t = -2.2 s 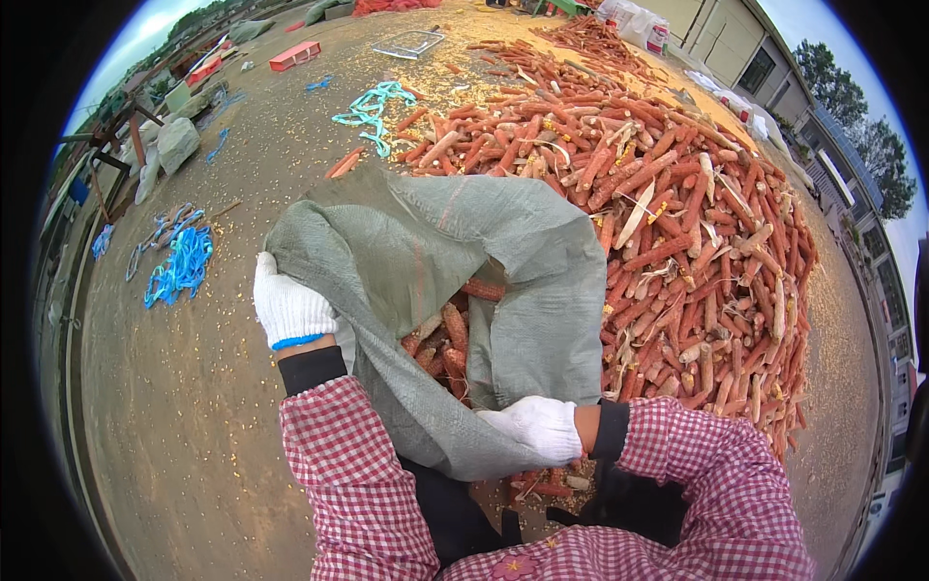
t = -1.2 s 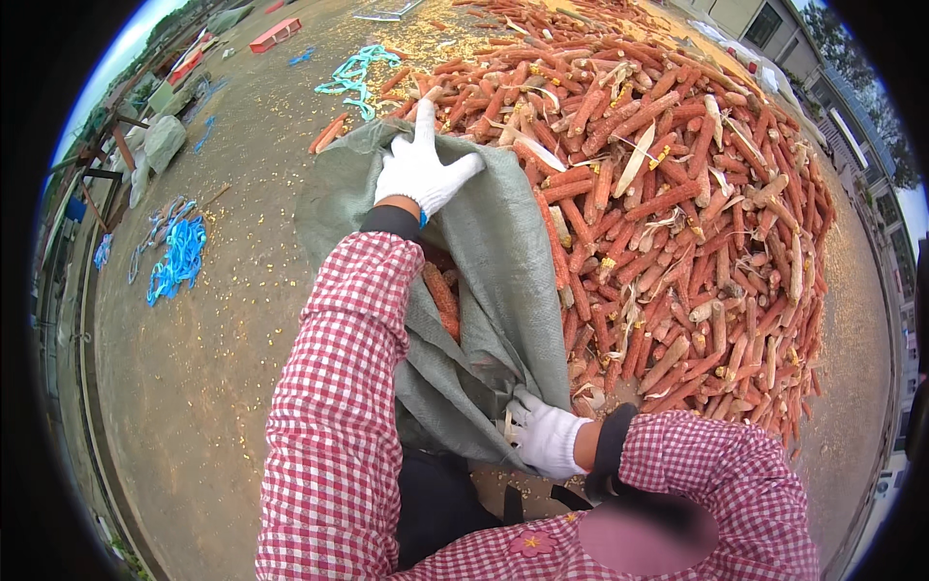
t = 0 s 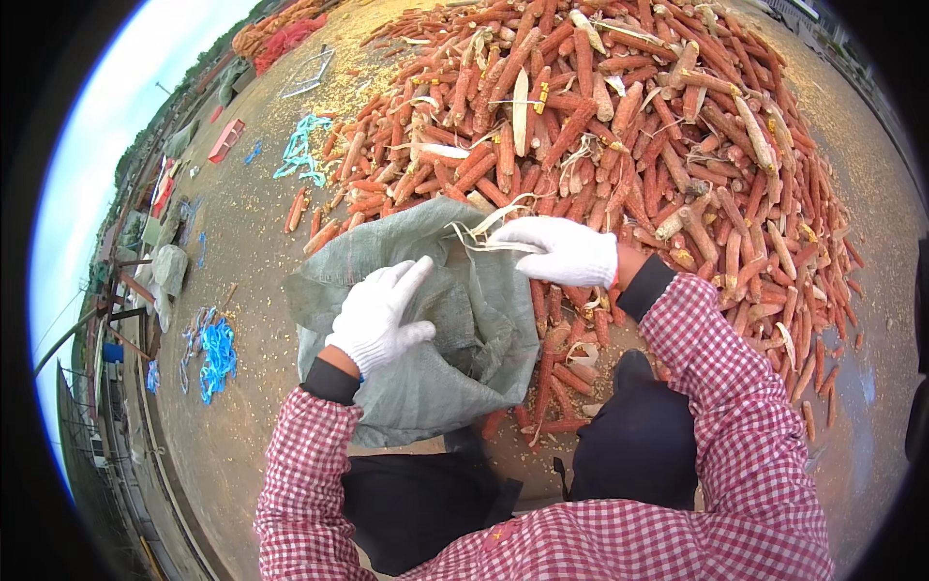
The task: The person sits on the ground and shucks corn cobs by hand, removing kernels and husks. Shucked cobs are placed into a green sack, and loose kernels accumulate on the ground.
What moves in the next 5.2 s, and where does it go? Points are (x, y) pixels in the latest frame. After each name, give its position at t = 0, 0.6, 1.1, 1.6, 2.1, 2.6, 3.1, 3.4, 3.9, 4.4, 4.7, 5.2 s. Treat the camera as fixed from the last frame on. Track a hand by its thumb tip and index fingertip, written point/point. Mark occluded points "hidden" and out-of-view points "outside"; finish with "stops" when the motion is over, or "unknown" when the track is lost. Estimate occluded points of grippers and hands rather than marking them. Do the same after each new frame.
green woven sack: (424, 320) (410, 340) (404, 342) (385, 293) (413, 280) (416, 274) (453, 259) stops
corn cob with a few yellow kernels: (685, 261) (685, 261) (685, 261) (685, 261) (685, 261) (685, 261) (685, 261) (685, 261) (690, 261) (648, 312) (634, 325) (606, 322)
stringy strip of dry corn husk: (488, 232) (498, 292) (397, 303) (444, 248) (518, 250) (468, 189) (753, 237) (694, 349) (673, 272) (640, 313) (629, 307) (603, 340)
left hand: (429, 328)/(433, 268) (358, 469)/(354, 446) (317, 348)/(298, 344) (265, 279)/(264, 280) (301, 230)/(298, 230) (397, 193)/(374, 176) (427, 149)/(423, 130) (611, 359)/(606, 347) (627, 359)/(624, 340) (641, 340)/(626, 323) (626, 331)/(616, 306) (584, 270)/(597, 290)
right hand: (530, 258)/(499, 236) (533, 313)/(505, 303) (437, 293)/(419, 288) (459, 251)/(455, 250) (540, 261)/(520, 254) (473, 217)/(463, 189) (736, 247)/(735, 242) (687, 360)/(691, 350) (680, 263)/(693, 251) (649, 314)/(639, 303) (645, 326)/(642, 309) (615, 348)/(617, 324)

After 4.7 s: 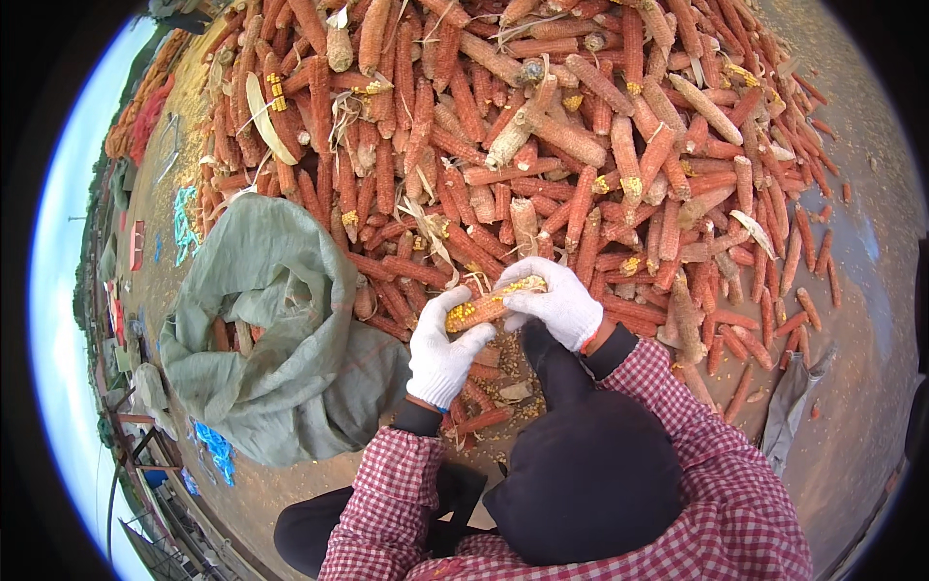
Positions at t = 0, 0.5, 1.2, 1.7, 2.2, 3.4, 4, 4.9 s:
corn cob with a few yellow kernels: (493, 304) (458, 312) (459, 327) (465, 313) (468, 289) (479, 291) stops
stringy strip of dry corn husk: (478, 283) (470, 328) (466, 322) (462, 318) (468, 293) (479, 303) (492, 305) (487, 312)
left hand: (482, 319)/(460, 289) (398, 269)/(422, 285) (413, 244)/(447, 234) (413, 250)/(437, 238) (415, 255)/(442, 254) (457, 278)/(453, 257) (461, 280)/(465, 263) (460, 285)/(458, 263)
right hand: (507, 301)/(501, 274) (489, 332)/(483, 300) (459, 362)/(462, 361) (472, 335)/(472, 331) (497, 300)/(497, 279) (483, 332)/(480, 317) (492, 321)/(498, 298) (495, 323)/(503, 298)

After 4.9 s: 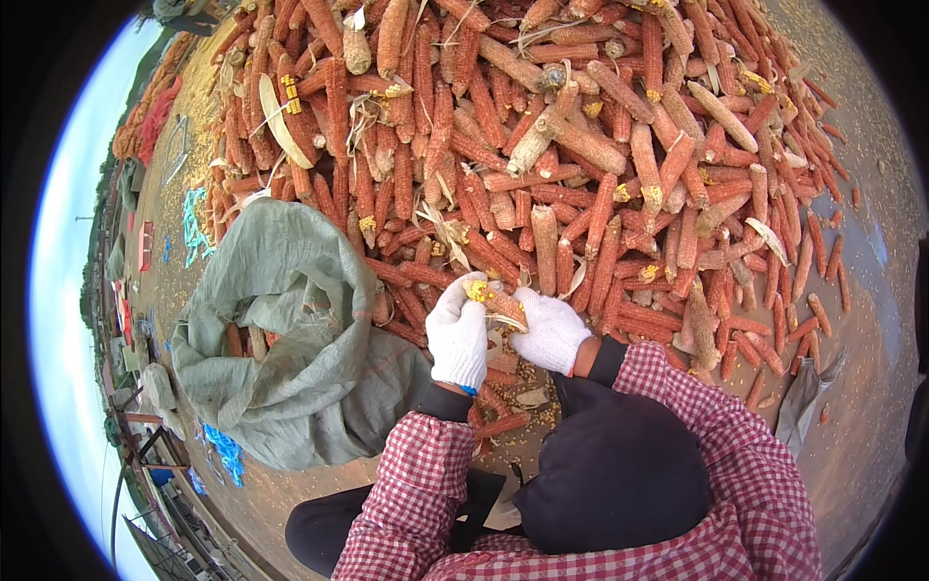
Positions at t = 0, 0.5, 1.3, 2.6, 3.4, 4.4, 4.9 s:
corn cob with a few yellow kernels: (499, 304) (497, 306) (499, 311) (515, 323) (514, 325) (500, 308) (501, 305)
stringy strip of dry corn husk: (505, 320) (506, 324) (508, 315) (528, 313) (530, 313) (508, 282) (511, 325)
left hand: (480, 293)/(477, 270) (478, 297)/(478, 276) (480, 299)/(478, 274) (481, 303)/(490, 284) (484, 303)/(495, 283) (474, 293)/(471, 290) (479, 295)/(483, 282)
right hand: (514, 331)/(521, 305) (513, 333)/(519, 310) (510, 348)/(507, 335) (534, 372)/(523, 358) (542, 368)/(525, 361) (521, 326)/(520, 301) (521, 330)/(522, 291)

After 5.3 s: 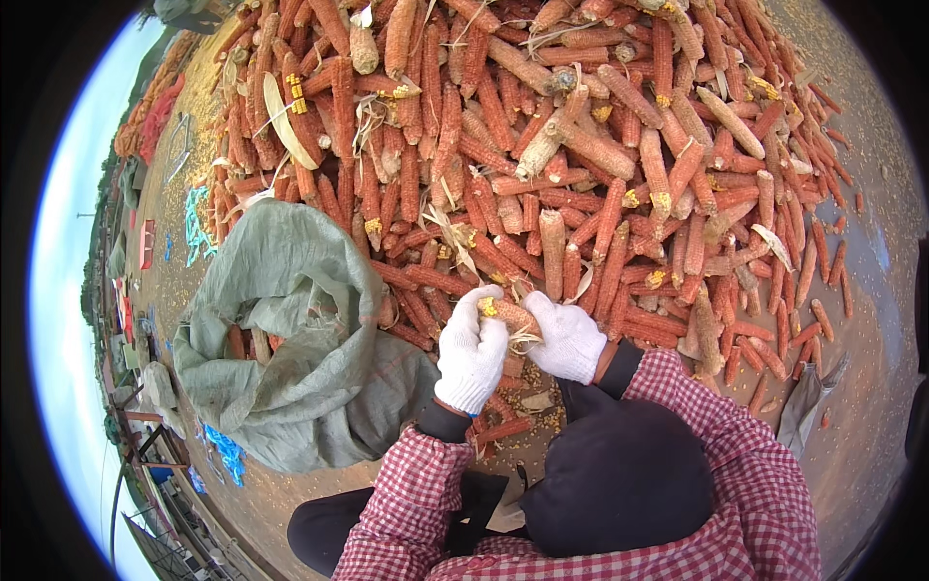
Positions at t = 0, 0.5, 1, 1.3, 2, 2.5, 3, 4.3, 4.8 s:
corn cob with a few yellow kernels: (512, 317) (516, 313) (517, 310) (515, 314) (518, 320) (521, 327) (521, 328) (517, 321) (534, 327)
stringy strip of dry corn husk: (524, 336) (524, 276) (525, 329) (522, 328) (528, 321) (531, 321) (531, 322) (521, 320) (545, 307)
left hand: (487, 319)/(495, 290) (494, 307)/(502, 288) (498, 315)/(507, 287) (490, 318)/(504, 289) (497, 313)/(506, 294) (488, 319)/(500, 292) (495, 312)/(507, 297) (486, 282)/(505, 274) (495, 307)/(517, 287)
right hand: (526, 338)/(527, 307) (535, 327)/(534, 299) (534, 333)/(537, 304) (532, 335)/(535, 304) (528, 343)/(523, 314) (525, 364)/(502, 328) (527, 351)/(510, 313) (510, 334)/(509, 315) (556, 371)/(539, 359)

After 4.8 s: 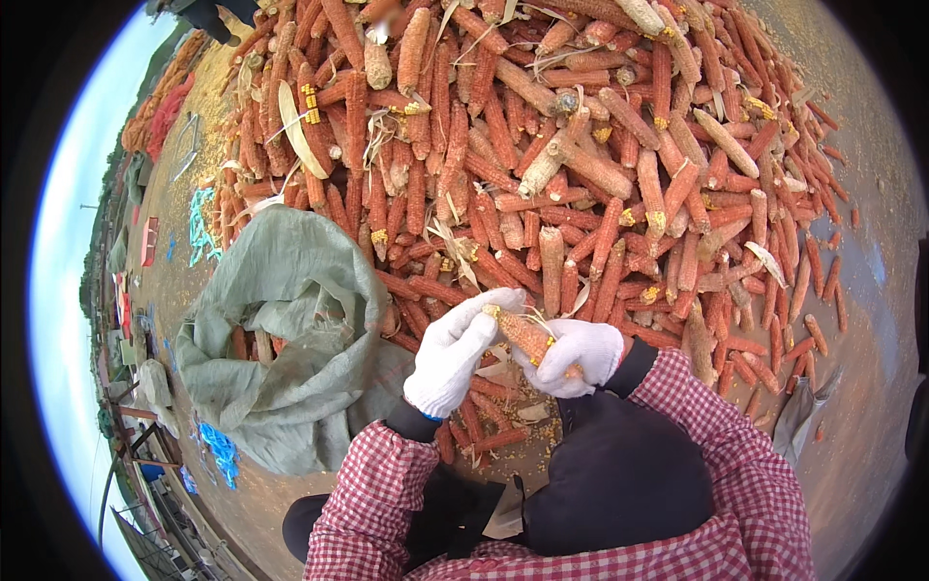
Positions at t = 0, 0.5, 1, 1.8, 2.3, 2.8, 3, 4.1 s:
corn cob with a few yellow kernels: (528, 338) (431, 349) (391, 398) (454, 369) (490, 379) (469, 375) (463, 378) (485, 382)
stringy strip of dry corn husk: (539, 320) (439, 333) (444, 337) (451, 341) (484, 354) (460, 340) (457, 342) (472, 375)
left hand: (491, 318)/(513, 301) (391, 370)/(409, 349) (418, 418)/(429, 406) (440, 413)/(418, 392) (495, 423)/(468, 401) (466, 429)/(479, 431) (463, 432)/(473, 433) (447, 393)/(452, 374)
right hand: (548, 381)/(532, 370) (452, 380)/(433, 328) (385, 435)/(365, 382) (456, 287)/(490, 282) (504, 309)/(511, 308) (526, 319)/(502, 331) (484, 349)/(486, 303) (496, 358)/(499, 348)

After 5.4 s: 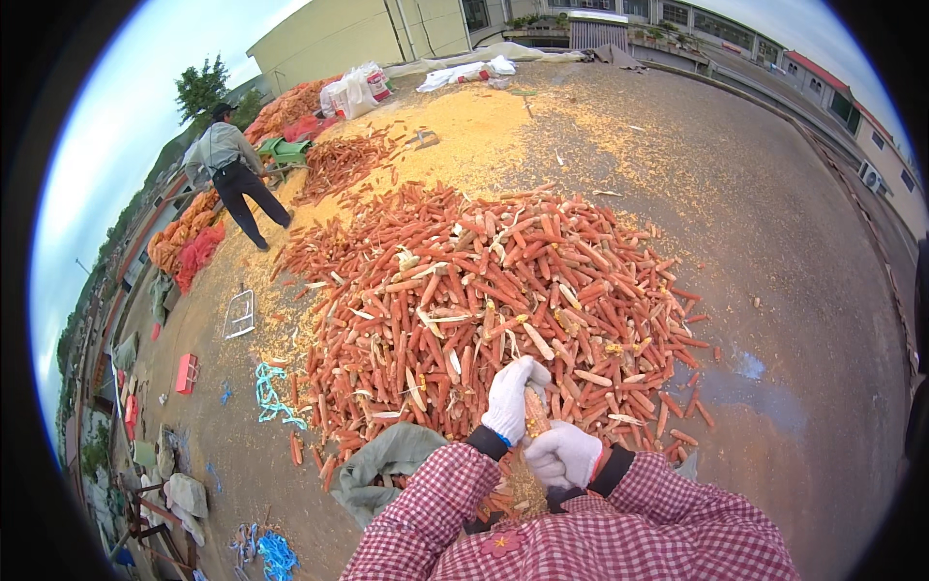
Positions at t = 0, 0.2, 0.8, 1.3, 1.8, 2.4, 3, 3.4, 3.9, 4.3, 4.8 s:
corn cob with a few yellow kernels: (536, 414) (539, 408) (515, 444) (518, 428) (511, 445) (504, 446) (498, 442) (497, 440) (496, 428) (490, 431) (501, 438)
stringy strip of dry corn husk: (494, 385) (494, 354) (471, 413) hidden hidden hidden hidden hidden hidden hidden hidden
left hand: (524, 358)/(542, 375) (508, 354)/(539, 360) (500, 418)/(507, 400) (521, 457)/(517, 430) (515, 468)/(497, 446) (502, 470)/(484, 449) (499, 466)/(489, 460) (500, 461)/(480, 455) (500, 456)/(477, 443) (499, 454)/(480, 439) (508, 455)/(507, 462)
right hand: (527, 451)/(547, 447) (538, 410)/(544, 434) (523, 433)/(505, 454) (529, 437)/(512, 428) (521, 442)/(523, 413) (518, 442)/(506, 426) (510, 433)/(499, 420) (503, 417)/(496, 411) (514, 390)/(497, 399) (508, 401)/(493, 399) (518, 406)/(501, 413)

